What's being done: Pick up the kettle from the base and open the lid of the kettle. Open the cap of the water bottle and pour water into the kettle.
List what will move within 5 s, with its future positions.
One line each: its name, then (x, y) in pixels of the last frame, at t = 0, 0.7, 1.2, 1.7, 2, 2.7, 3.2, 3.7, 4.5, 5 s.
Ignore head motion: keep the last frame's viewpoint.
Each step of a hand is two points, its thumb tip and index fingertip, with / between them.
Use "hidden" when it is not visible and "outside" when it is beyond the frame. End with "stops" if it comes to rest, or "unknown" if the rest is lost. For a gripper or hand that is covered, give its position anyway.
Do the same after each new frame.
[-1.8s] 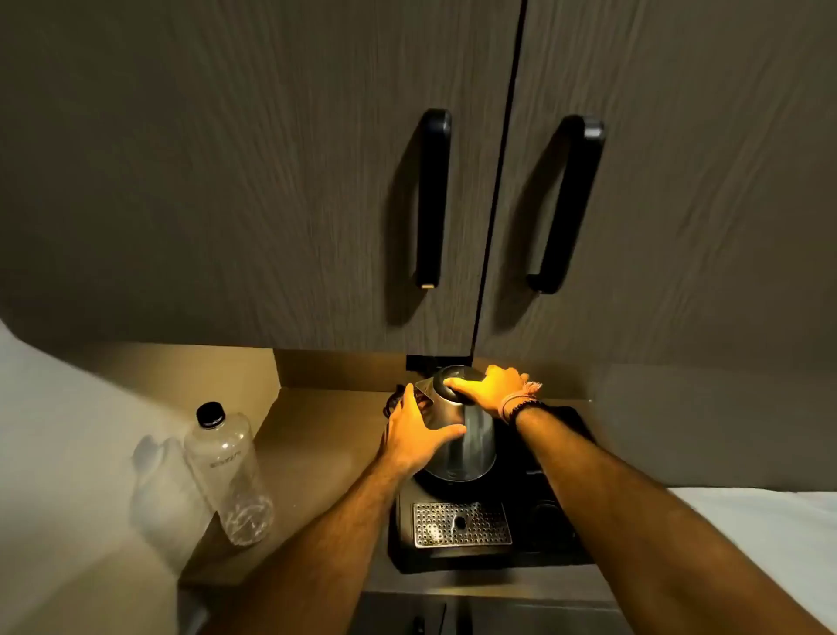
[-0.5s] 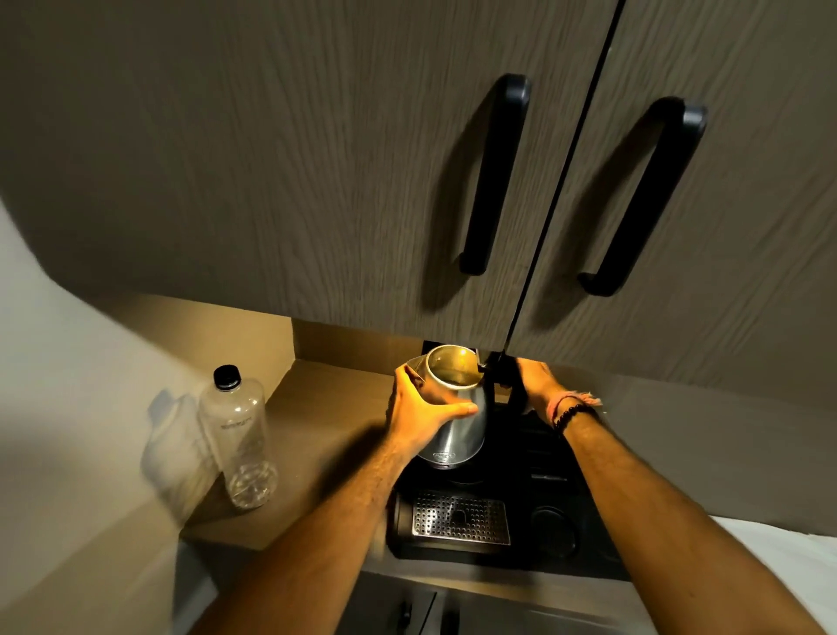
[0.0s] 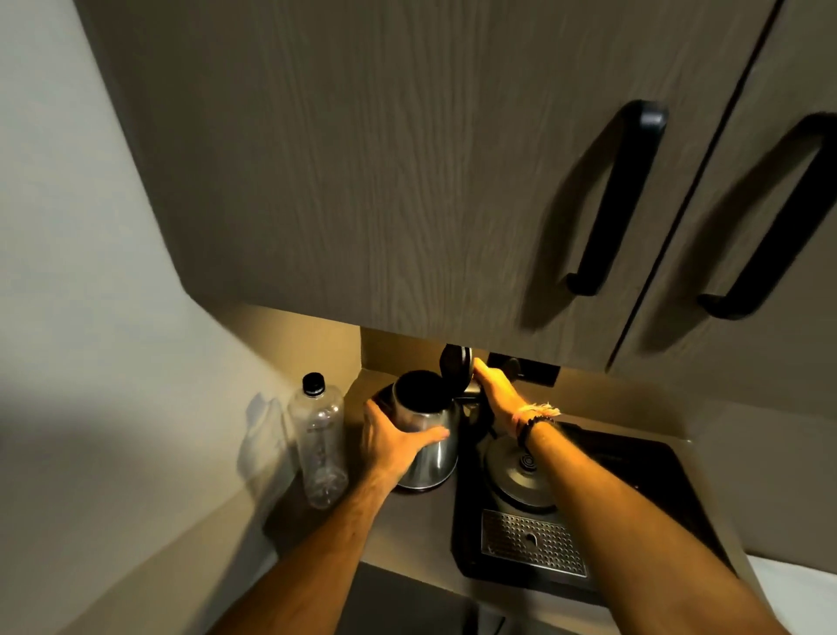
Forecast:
stainless steel electric kettle: (425, 433) (405, 450) stops
clear plastic water bottle: (320, 444) (320, 444) (320, 444) (320, 444) (320, 444) (320, 444) (311, 443) (331, 439) (311, 413) (312, 422)
black bottle cap: (314, 384) (314, 384) (310, 380) (313, 379) (308, 370) (365, 515) stops
left hand: (447, 431)/(365, 398) (415, 445)/(349, 413) (319, 375)/(308, 359) (338, 380)/(314, 372) (341, 368)/(304, 364) (378, 529)/(363, 507) (350, 447)/(293, 423) (362, 464)/(344, 402) (341, 448)/(343, 399) unknown
right hand: (463, 356)/(448, 386) (444, 383)/(431, 386) (446, 396)/(460, 366) (446, 399)/(459, 372) (445, 394)/(459, 373) (443, 398)/(461, 375) (442, 398)/(459, 376) (442, 401)/(457, 376) (442, 403)/(459, 376) (438, 406)/(458, 378)

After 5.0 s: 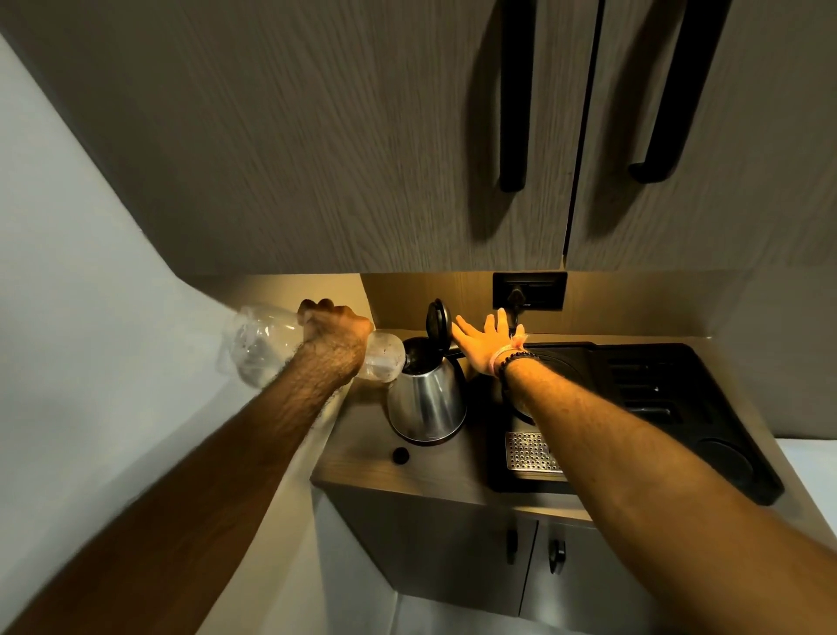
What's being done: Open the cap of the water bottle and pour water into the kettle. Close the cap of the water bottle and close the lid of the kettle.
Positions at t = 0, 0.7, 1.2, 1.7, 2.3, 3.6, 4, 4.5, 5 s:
clear plastic water bottle: (326, 378) (330, 389) (339, 396) stops
black bottle cap: (400, 456) (400, 456) (400, 456) (400, 456) (402, 456) (319, 339) stops
right hand: (443, 346)/(462, 318) (445, 340)/(462, 318) (445, 341)/(465, 318) (444, 343)/(465, 319) (445, 343)/(466, 318) (446, 341)/(466, 320) (445, 341)/(466, 320) (435, 328)/(444, 324) (436, 341)/(444, 330)

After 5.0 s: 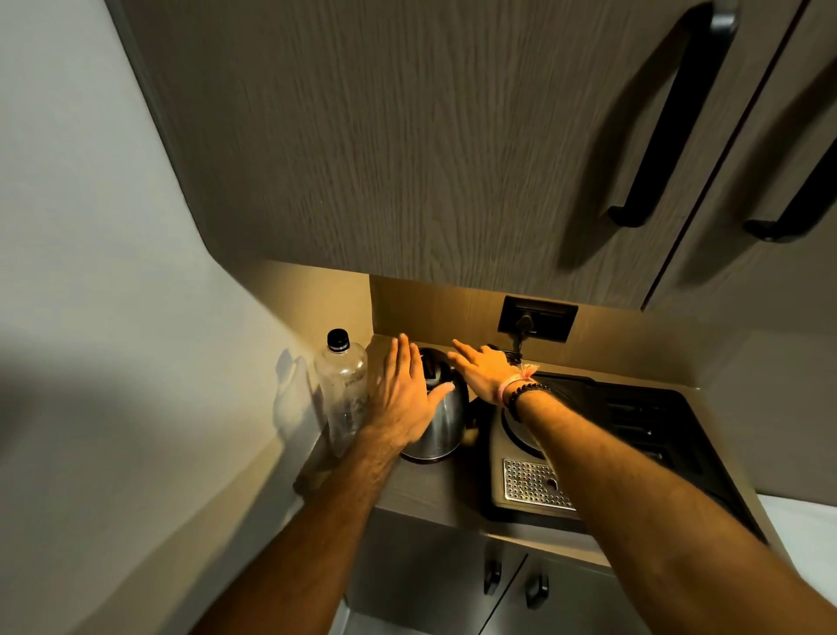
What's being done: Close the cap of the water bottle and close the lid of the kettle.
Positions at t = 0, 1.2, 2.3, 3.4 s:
stainless steel electric kettle: (434, 408) (443, 384) (582, 385) (576, 388)
left hand: (449, 380)/(409, 340) (465, 377)/(389, 365) (609, 376)/(534, 346) (591, 388)/(520, 352)
right hand: (451, 356)/(457, 345) (481, 364)/(481, 349) (624, 367)/(622, 351) (621, 373)/(635, 344)

